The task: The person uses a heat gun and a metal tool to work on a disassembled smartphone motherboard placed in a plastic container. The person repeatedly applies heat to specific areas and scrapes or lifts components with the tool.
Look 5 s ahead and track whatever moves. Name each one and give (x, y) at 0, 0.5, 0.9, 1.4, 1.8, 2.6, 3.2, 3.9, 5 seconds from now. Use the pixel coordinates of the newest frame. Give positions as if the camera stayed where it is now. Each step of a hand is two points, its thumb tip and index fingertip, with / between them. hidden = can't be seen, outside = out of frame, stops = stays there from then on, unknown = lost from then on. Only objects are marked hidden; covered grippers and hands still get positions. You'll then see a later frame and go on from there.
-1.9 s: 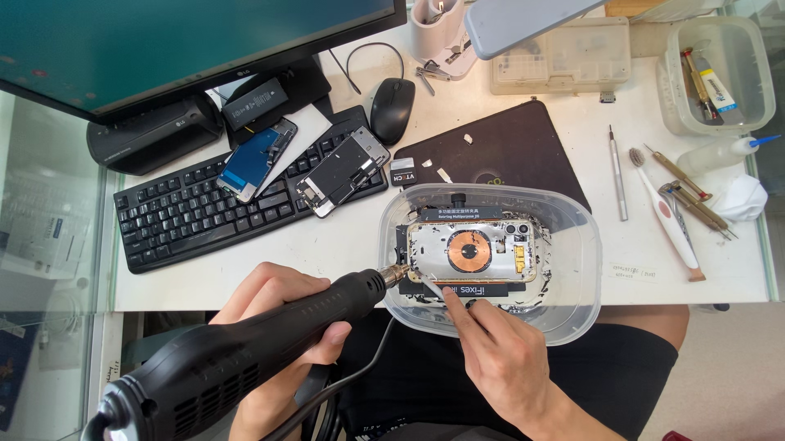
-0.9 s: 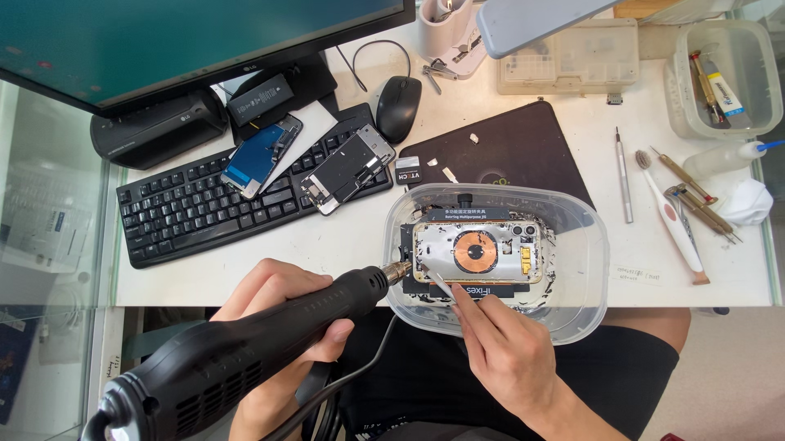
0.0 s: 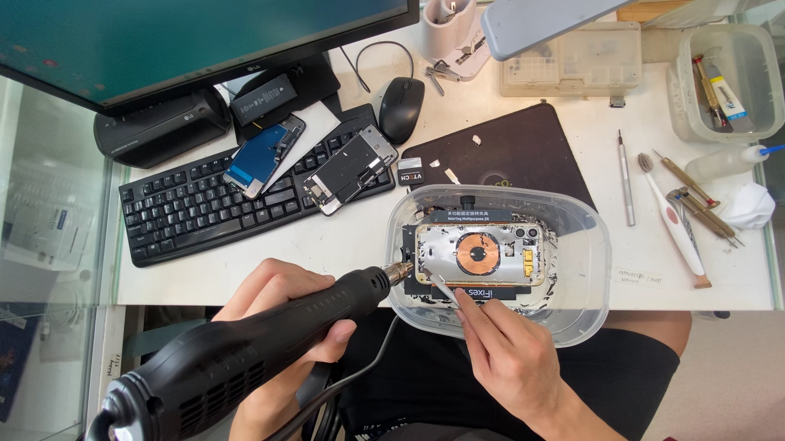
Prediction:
black heat gun: (254, 348) (256, 349) (254, 351) (255, 349) (252, 344) (250, 347) (246, 354) (249, 354) (286, 346)
thin metal scraper knife: (462, 307) (462, 303) (462, 299) (463, 300) (461, 309) (474, 289) (472, 307) (483, 311) (506, 287)
left hand: (361, 320)/(332, 290) (361, 322)/(332, 291) (362, 322)/(330, 291) (363, 321)/(331, 290) (360, 311)/(324, 285) (359, 315)/(323, 287) (357, 316)/(317, 283) (359, 325)/(326, 292) (364, 330)/(321, 287)
right hand: (460, 317)/(459, 292) (459, 312)/(456, 285) (459, 308)/(460, 281) (459, 307)/(458, 281) (457, 314)/(454, 290) (472, 296)/(474, 275) (473, 312)/(469, 293) (488, 320)/(484, 301) (521, 305)/(499, 277)

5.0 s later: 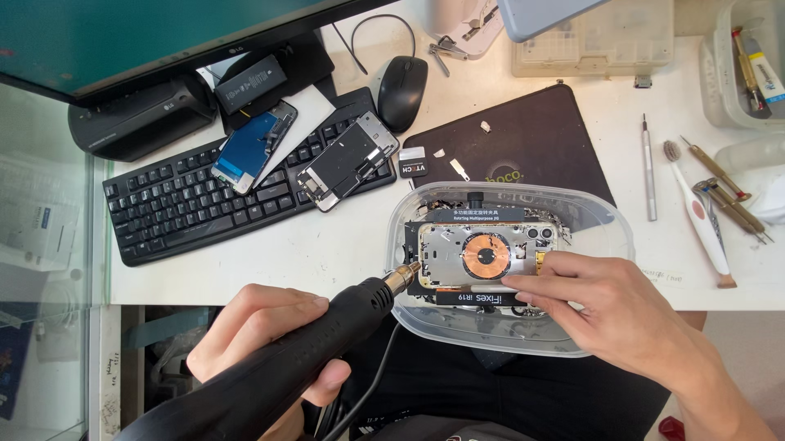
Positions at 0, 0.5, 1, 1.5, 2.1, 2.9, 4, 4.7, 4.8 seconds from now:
black heat gun: (275, 372) (276, 378) (271, 378) (268, 378) (268, 383) (300, 353) (291, 364) (278, 369) (276, 372)
thin metal scraper knife: (515, 288) (507, 289) (504, 288) (502, 288) (504, 288) (503, 289) (498, 286) stops
left hand: (360, 352)/(314, 302) (364, 352)/(319, 305) (363, 351)/(320, 308) (363, 348)/(317, 306) (363, 355)/(318, 307) (358, 349)/(320, 300) (366, 353)/(332, 303) stops
right hand: (530, 307)/(508, 278) (521, 307)/(500, 281) (524, 304)/(493, 277) (524, 303)/(496, 280) (528, 304)/(497, 280) (531, 306)/(499, 280) (528, 299)/(490, 274) stops

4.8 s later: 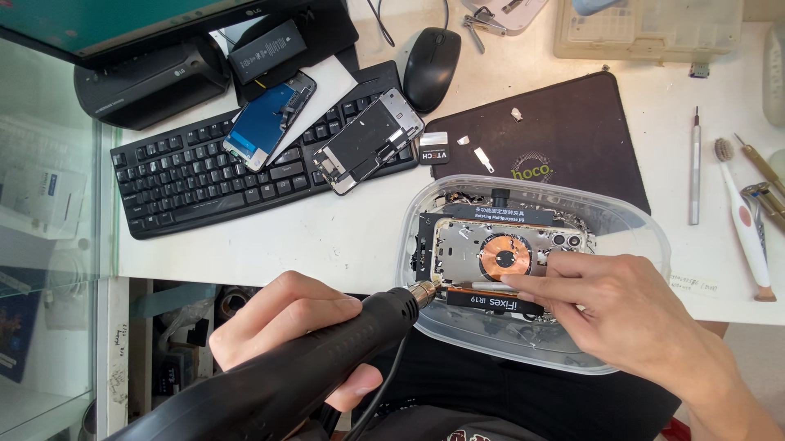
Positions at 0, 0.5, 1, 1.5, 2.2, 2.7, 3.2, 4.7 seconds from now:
black heat gun: (288, 376) (275, 378) (274, 376) (271, 379) stops
right hand: (539, 307)/(507, 275) (544, 308)/(507, 280) (527, 307)/(504, 283) (525, 310)/(500, 282) (537, 313)/(499, 278) (517, 309)/(495, 280) (515, 308)/(496, 283) (517, 315)/(496, 288)

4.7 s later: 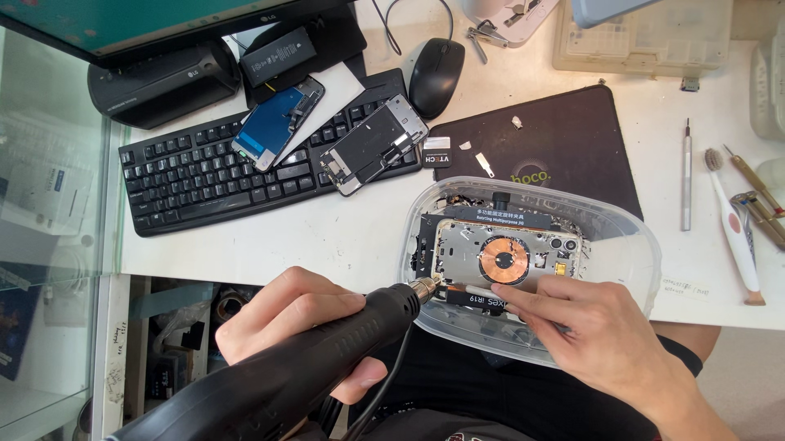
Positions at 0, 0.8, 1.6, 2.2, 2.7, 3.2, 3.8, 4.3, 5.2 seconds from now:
black heat gun: (280, 367) (274, 367) (274, 370) (271, 369) stops
thin metal scraper knife: (505, 295) (507, 293) (505, 290) (501, 292) (505, 294) (500, 296) (501, 294) (503, 296) (535, 306)
left hand: (397, 354)/(355, 302) (395, 359)/(358, 305) (394, 352)/(356, 306) (392, 348)/(360, 308) (391, 347)/(352, 305) (392, 345)/(355, 303) (390, 343)/(352, 301) stops
right hand: (518, 315)/(498, 287) (521, 310)/(492, 279) (524, 308)/(491, 274) (526, 307)/(487, 277) (512, 307)/(490, 278) (505, 304)/(490, 280) (511, 307)/(489, 282) (516, 309)/(492, 279) (545, 323)/(529, 286)

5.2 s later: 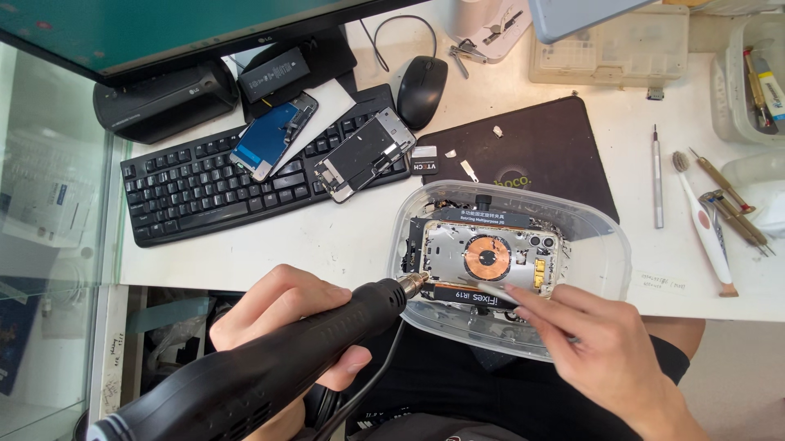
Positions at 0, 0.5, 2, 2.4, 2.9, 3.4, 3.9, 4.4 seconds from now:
black heat gun: (264, 360) (279, 354) (283, 354) (285, 352) (292, 349) (357, 339) (348, 338) (343, 339)
thin metal scraper knife: (520, 303) (503, 316) (493, 267) (494, 278) (547, 288) (616, 340) (608, 345) (604, 337)
left hand: (378, 331)/(343, 298) (356, 346)/(317, 291) (364, 342)/(319, 292) (360, 343)/(320, 295) (358, 339)/(318, 293) (352, 342)/(334, 317) (316, 334)/(316, 315) (307, 337)/(312, 318)
right hand: (530, 319)/(513, 284) (502, 326)/(508, 311) (496, 280)/(502, 265) (493, 295)/(499, 273) (546, 303)/(555, 283) (618, 348)/(627, 326) (607, 358)/(613, 331) (608, 353)/(615, 329)

